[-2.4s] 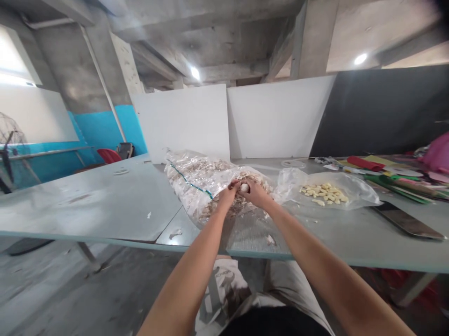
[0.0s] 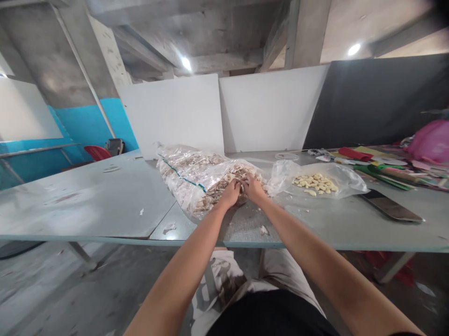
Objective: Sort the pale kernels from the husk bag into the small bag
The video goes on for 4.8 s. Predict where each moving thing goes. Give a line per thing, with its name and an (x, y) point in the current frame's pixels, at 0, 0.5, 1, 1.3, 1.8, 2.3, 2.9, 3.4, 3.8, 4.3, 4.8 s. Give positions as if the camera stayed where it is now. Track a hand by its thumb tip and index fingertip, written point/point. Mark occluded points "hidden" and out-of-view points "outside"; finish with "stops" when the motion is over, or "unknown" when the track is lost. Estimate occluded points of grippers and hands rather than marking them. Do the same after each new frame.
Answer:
left hand: (239, 183)/(242, 185) (239, 187)/(238, 188) (238, 179)/(239, 183) (241, 181)/(243, 183) (243, 181)/(241, 183) (239, 177)/(238, 179) (241, 178)/(242, 180) (236, 177)/(239, 182) (242, 199)/(241, 200) (243, 181)/(242, 181) (242, 182)/(239, 183)
right hand: (242, 181)/(241, 181) (244, 181)/(245, 186) (241, 205)/(240, 201) (241, 195)/(242, 194) (240, 183)/(241, 185) (246, 176)/(245, 181) (241, 179)/(241, 188) (244, 178)/(243, 185) (246, 176)/(245, 174) (241, 178)/(242, 180) (242, 182)/(240, 184)

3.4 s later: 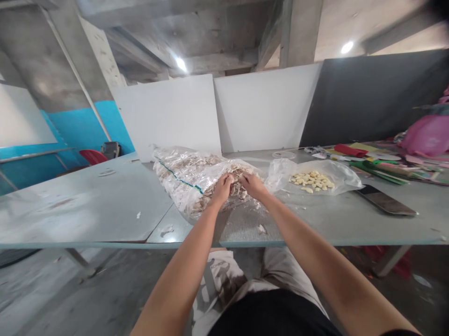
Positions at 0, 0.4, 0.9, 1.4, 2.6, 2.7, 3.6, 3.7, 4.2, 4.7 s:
left hand: (232, 177)/(235, 182) (240, 199)/(238, 200) (240, 182)/(238, 181) (238, 182)/(236, 183) (238, 179)/(237, 182) (238, 180)/(237, 183) (235, 177)/(238, 184) (237, 179)/(236, 181) stops
right hand: (240, 178)/(240, 185) (243, 176)/(241, 174) (238, 178)/(238, 180) (239, 182)/(237, 184) (238, 175)/(241, 181) (239, 175)/(241, 181) (242, 172)/(244, 176) (242, 172)/(245, 176) (237, 176)/(237, 178) (238, 175)/(239, 180)

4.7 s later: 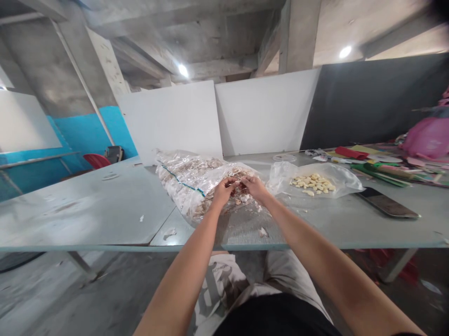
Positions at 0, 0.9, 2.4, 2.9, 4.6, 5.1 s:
right hand: (240, 178)/(240, 183) (240, 181)/(239, 185) (242, 188)/(238, 189) (243, 188)/(238, 188) unknown

